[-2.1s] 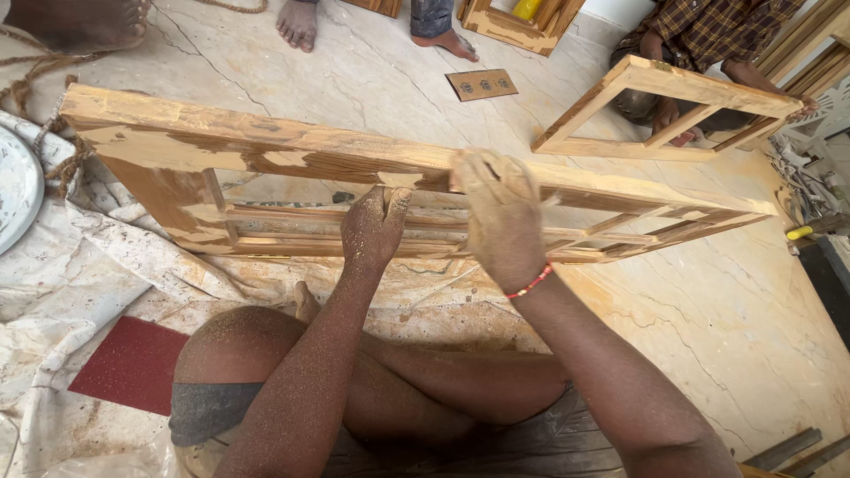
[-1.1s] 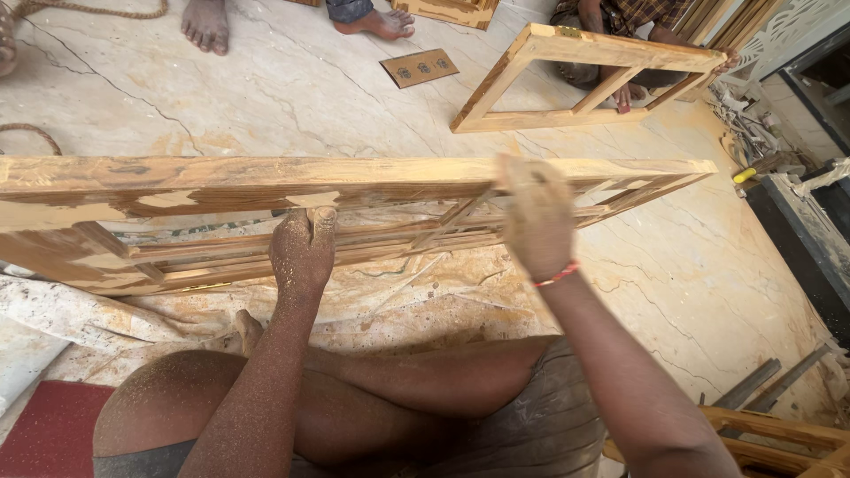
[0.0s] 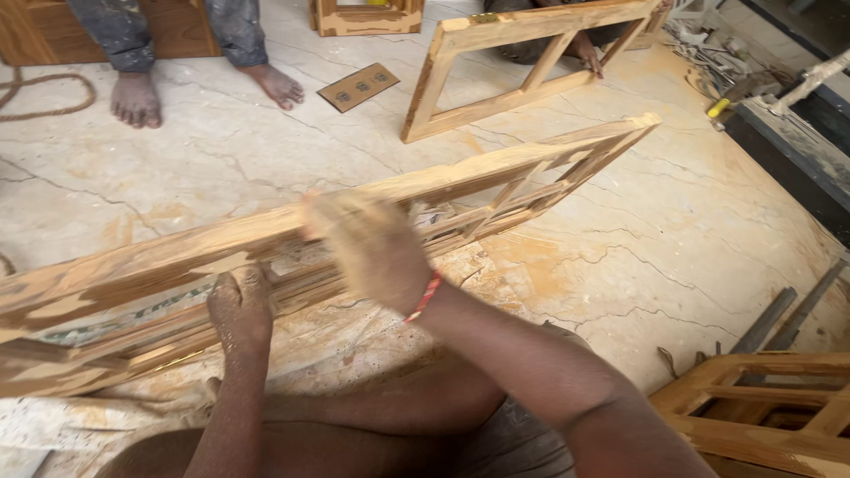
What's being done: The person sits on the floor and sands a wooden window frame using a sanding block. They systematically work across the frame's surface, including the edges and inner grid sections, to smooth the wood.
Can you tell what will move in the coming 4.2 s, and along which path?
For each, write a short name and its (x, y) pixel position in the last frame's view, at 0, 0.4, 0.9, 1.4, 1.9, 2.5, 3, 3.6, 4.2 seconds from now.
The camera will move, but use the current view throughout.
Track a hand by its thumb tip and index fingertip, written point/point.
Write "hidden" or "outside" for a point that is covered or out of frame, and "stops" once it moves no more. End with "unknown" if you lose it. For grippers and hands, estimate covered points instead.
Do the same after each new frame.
wooden window frame with eight-pane grid: (388, 246) (397, 246) (392, 230) (405, 222) (381, 225) (375, 225) (374, 221) (363, 221) (348, 228)
reddish sanding block: (319, 215) (642, 151) (584, 217) (598, 188) (424, 200) (376, 185) (366, 188) (288, 316) (182, 300)
left hand: (250, 262)/(267, 277) (243, 264)/(262, 278) (231, 240)/(248, 243) (242, 236)/(255, 243) (221, 243)/(248, 261) (232, 281)/(229, 299) (264, 282)/(253, 297) (276, 279)/(268, 295) (260, 279)/(251, 277)
right hand: (327, 228)/(305, 211) (647, 156)/(637, 142) (570, 226)/(586, 207) (543, 201)/(605, 170) (410, 212)/(418, 188) (370, 185)/(368, 192) (362, 188)/(368, 195) (287, 318)/(286, 299) (197, 318)/(173, 292)

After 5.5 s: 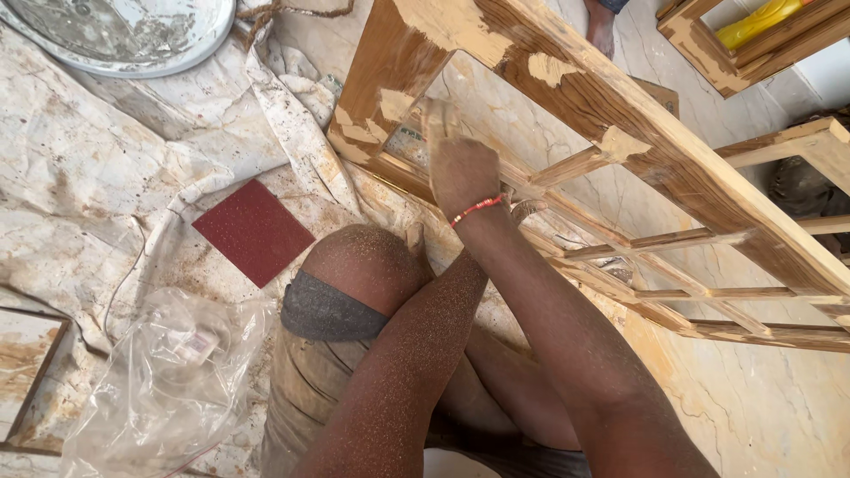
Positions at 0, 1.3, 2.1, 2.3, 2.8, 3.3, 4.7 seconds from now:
wooden window frame with eight-pane grid: (627, 247) (609, 233) (616, 252) (613, 248) (615, 246) (627, 267) (647, 282)
reddish sanding block: (436, 117) (414, 104) (471, 131) (431, 117) (425, 120) (524, 186) (630, 265)
left hand: (524, 202)/(517, 194) (528, 199)/(511, 184) (532, 206)/(510, 186) (530, 205)/(508, 184) (534, 204)/(514, 187) (503, 214)/(515, 207) (536, 240)/(524, 239)
right hand: (451, 146)/(439, 98) (435, 153)/(437, 130) (471, 152)/(465, 125) (437, 137)/(434, 102) (427, 151)/(425, 103) (515, 210)/(525, 171) (630, 303)/(642, 268)

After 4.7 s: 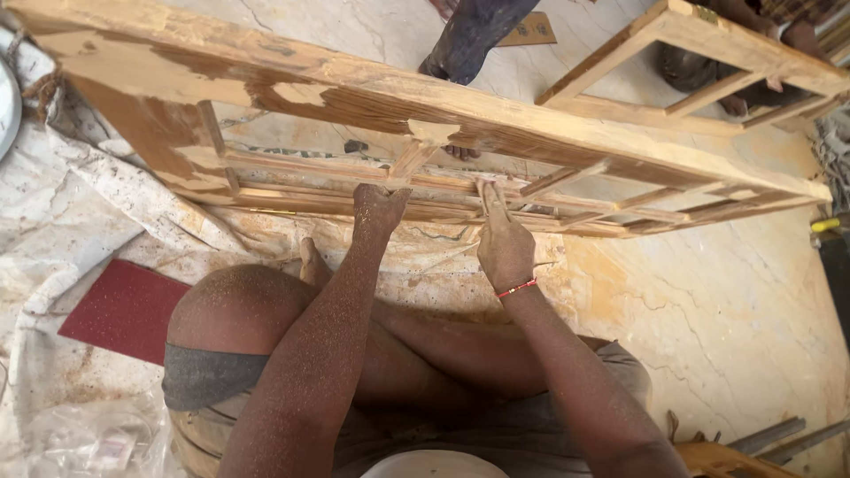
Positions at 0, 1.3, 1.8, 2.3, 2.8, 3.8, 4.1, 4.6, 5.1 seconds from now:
wooden window frame with eight-pane grid: (521, 197) (508, 198) (514, 202) (512, 196) (513, 203) (513, 197) (519, 194) (519, 194) (511, 216)
reddish sanding block: (491, 189) (444, 181) (441, 184) (486, 190) (524, 233) (590, 190) (562, 182) (563, 172) (538, 203)
left hand: (406, 195)/(398, 197) (403, 192)/(396, 198) (400, 195)/(395, 204) (401, 195)/(380, 193) (398, 199)/(380, 200) (396, 192)/(385, 196) (401, 186)/(389, 201) (406, 186)/(384, 188) (411, 211)/(382, 220)
right hand: (503, 224)/(502, 187) (467, 218)/(442, 175) (454, 210)/(430, 161) (499, 227)/(489, 181) (531, 251)/(520, 224) (587, 198)/(580, 186) (562, 177)/(563, 175) (573, 174)/(575, 170) (549, 209)/(548, 218)

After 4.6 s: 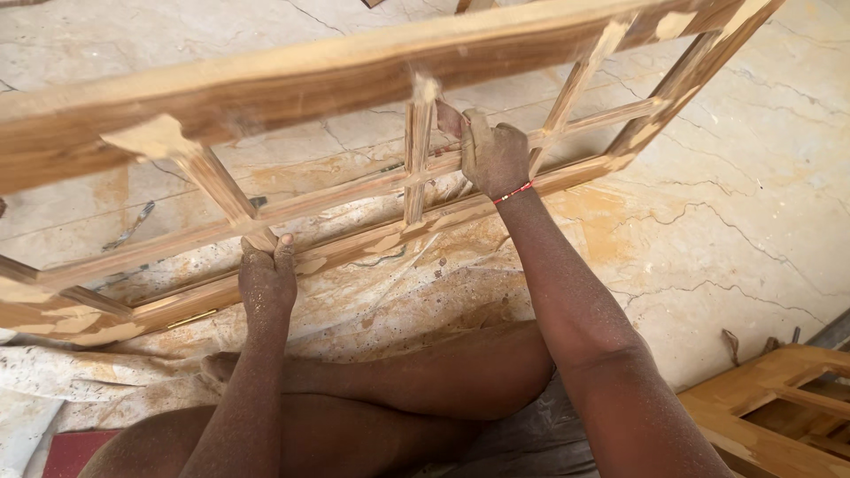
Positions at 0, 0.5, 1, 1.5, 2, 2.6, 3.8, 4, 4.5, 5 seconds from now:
wooden window frame with eight-pane grid: (416, 173) (434, 189) (426, 194) (421, 194) (417, 190) (416, 208) (436, 197) (442, 207) (497, 185) (495, 181)
reddish sanding block: (452, 121) (461, 155) (452, 165) (448, 164) (438, 109) (344, 208) (438, 201) (440, 202) (510, 180) (503, 176)
left hand: (289, 231)/(275, 240) (322, 243)/(302, 264) (323, 243)/(300, 256) (321, 243)/(296, 257) (319, 248)/(300, 266) (298, 237)/(289, 241) (137, 292)/(129, 303) (138, 287)/(133, 306) (225, 275)/(225, 270) (217, 263)/(210, 267)
right hand: (463, 118)/(466, 110) (475, 156)/(483, 163) (462, 160)/(468, 159) (457, 161)/(462, 163) (449, 115)/(444, 121) (345, 232)/(338, 207) (442, 193)/(437, 195) (451, 197)/(447, 199) (512, 174)/(515, 183) (516, 181)/(523, 183)

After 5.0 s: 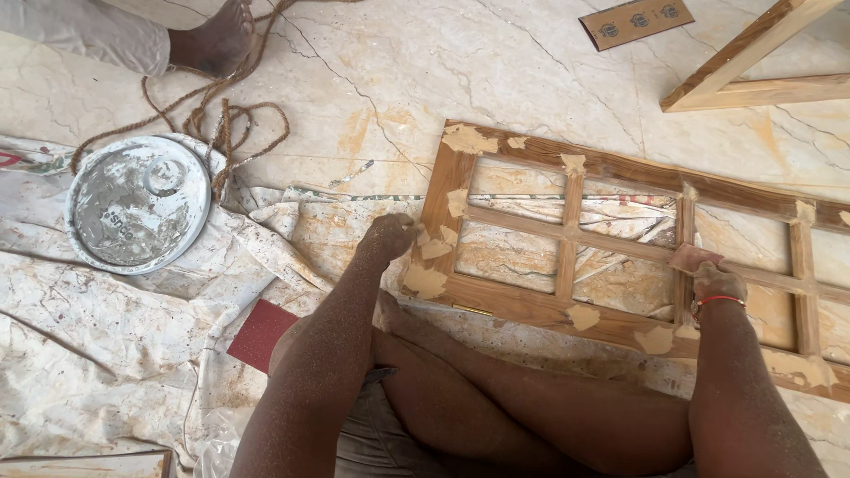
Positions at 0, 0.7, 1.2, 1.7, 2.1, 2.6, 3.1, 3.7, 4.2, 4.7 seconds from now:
reddish sanding block: (695, 260) (602, 227) (515, 247) (450, 207) (452, 208) (453, 205) hidden hidden (460, 205) (453, 210)
small folded dark sandpaper piece: hidden hidden hidden (393, 212) (367, 176) (359, 185) hidden hidden hidden (415, 241)
left hand: (421, 226)/(412, 229) (454, 179)/(363, 124) (418, 153)/(350, 117) (376, 161)/(374, 160) (355, 169)/(356, 147) (340, 151)/(349, 145) (372, 151)/(365, 158) (436, 185)/(414, 188) (416, 179)/(414, 198) (429, 231)/(434, 230)
right hand: (709, 270)/(717, 276) (611, 231)/(605, 240) (523, 248)/(522, 251) (440, 222)/(435, 201) (434, 222)/(438, 197) (438, 224)/(447, 196) (440, 229)/(461, 233) (435, 237)/(449, 229) (441, 229)/(452, 200) (438, 245)/(443, 208)

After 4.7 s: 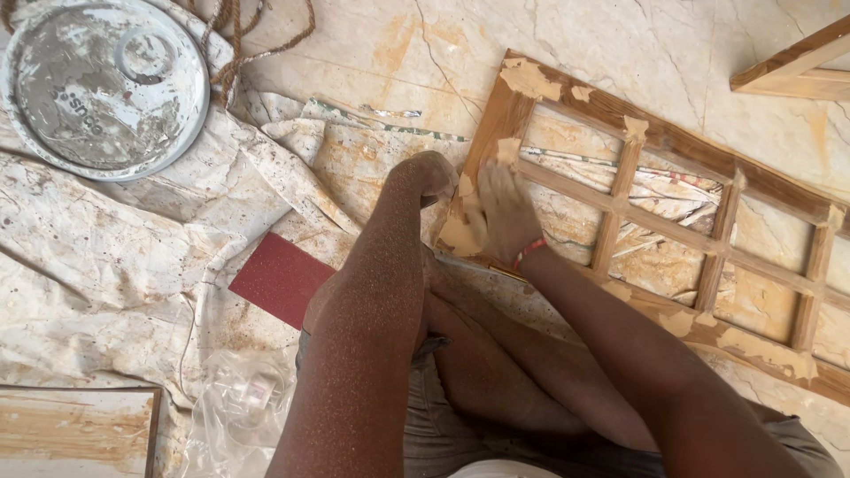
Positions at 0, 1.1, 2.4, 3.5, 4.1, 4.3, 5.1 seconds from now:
reddish sanding block: (495, 179) (477, 230) (496, 185) (485, 212) (491, 191) (555, 100) (510, 123)
small folded dark sandpaper piece: (430, 199) (426, 199) (449, 159) (449, 146) (463, 120) (463, 130) (434, 131)
left hand: (449, 192)/(453, 191) (437, 181)/(435, 194) (467, 121)/(464, 135) (467, 82)/(476, 83) (460, 46)/(474, 41) (454, 54)/(472, 55) (407, 47)/(430, 51)
right hand: (471, 215)/(484, 173) (451, 258)/(465, 207) (473, 228)/(461, 203) (450, 258)/(473, 212) (454, 234)/(485, 186) (504, 124)/(545, 87) (459, 150)/(497, 105)

